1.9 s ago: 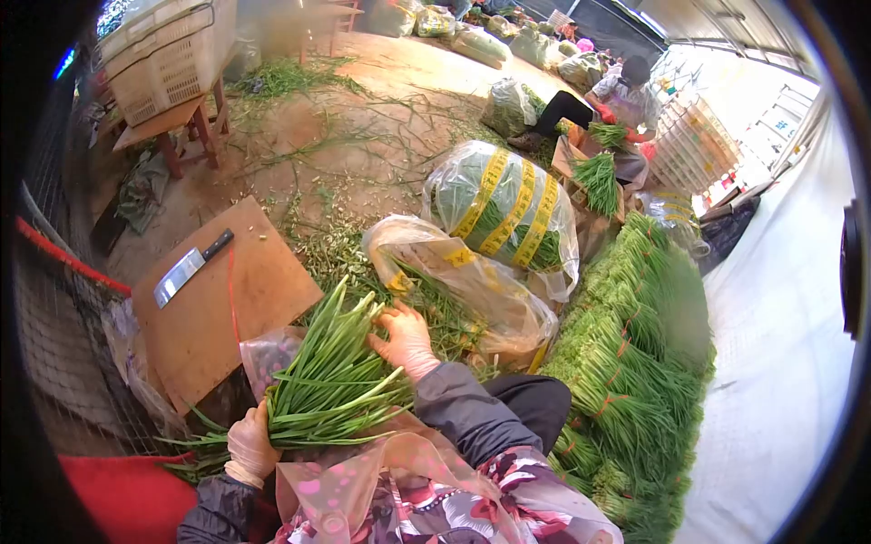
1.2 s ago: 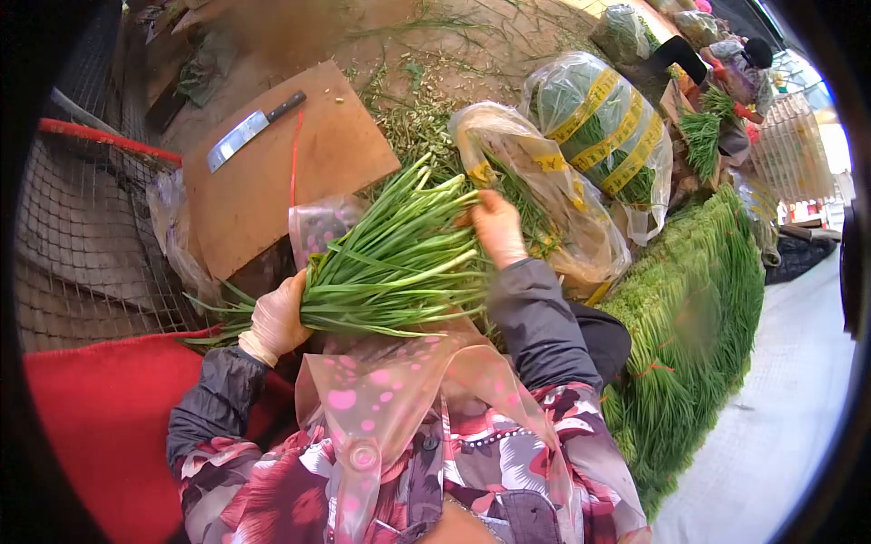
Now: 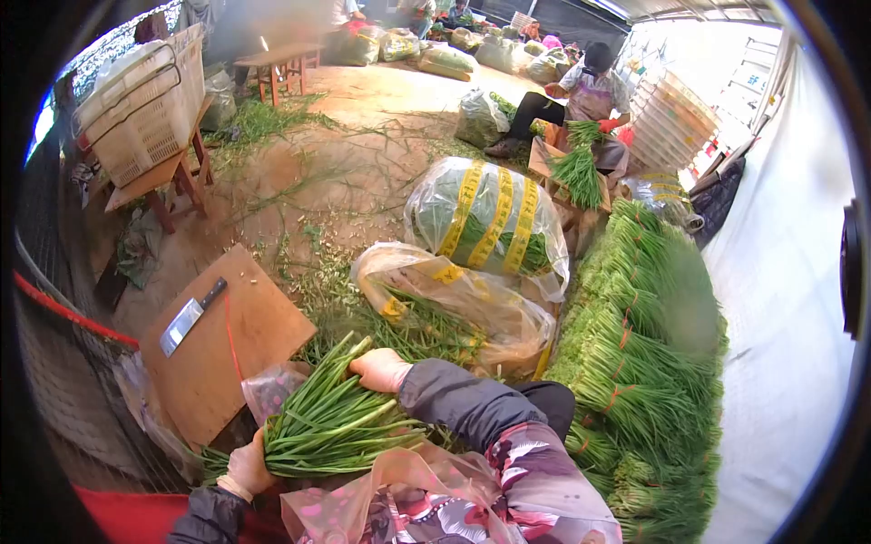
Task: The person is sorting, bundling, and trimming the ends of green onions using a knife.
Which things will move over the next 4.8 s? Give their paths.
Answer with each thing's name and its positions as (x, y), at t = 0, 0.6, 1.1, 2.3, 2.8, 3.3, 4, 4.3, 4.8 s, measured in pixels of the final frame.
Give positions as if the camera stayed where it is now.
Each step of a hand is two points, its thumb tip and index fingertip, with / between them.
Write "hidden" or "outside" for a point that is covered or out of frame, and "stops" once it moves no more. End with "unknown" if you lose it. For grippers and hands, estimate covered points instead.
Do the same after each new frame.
bunch of green onions: (327, 419) (322, 412) (322, 416) (299, 446) (305, 441) (321, 411) (315, 422) (323, 414) (330, 407)
left hand: (287, 466)/(268, 424) (290, 460)/(268, 427) (286, 463)/(272, 431) (261, 454)/(267, 423) (268, 451)/(268, 416) (286, 463)/(269, 434) stops
right hand: (362, 383)/(355, 372) (426, 337)/(420, 332) (398, 368)/(394, 363) (441, 359)/(442, 352) (339, 365)/(331, 362) (465, 322)/(466, 305) (349, 368)/(344, 373) (452, 319)/(450, 316) (332, 355)/(342, 304)

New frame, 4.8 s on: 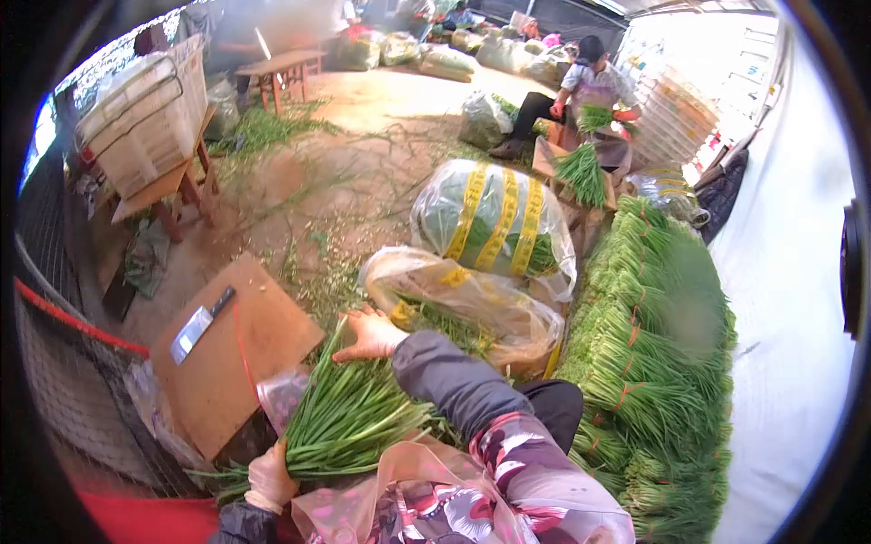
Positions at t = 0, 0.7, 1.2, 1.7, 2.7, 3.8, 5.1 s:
bunch of green onions: (340, 415) (343, 419) (344, 424) (347, 413) (342, 429) (297, 389) (294, 385)
left hand: (300, 473)/(286, 440) (304, 474)/(284, 443) (309, 473)/(288, 443) (308, 471)/(288, 441) (309, 471)/(289, 438) (304, 464)/(309, 440) (297, 458)/(310, 436)
right hand: (341, 364)/(350, 315) (381, 300)/(370, 305) (589, 263)/(579, 222) (652, 472)/(629, 476) (631, 412)/(609, 383) (332, 377)/(334, 359) (351, 357)/(349, 365)

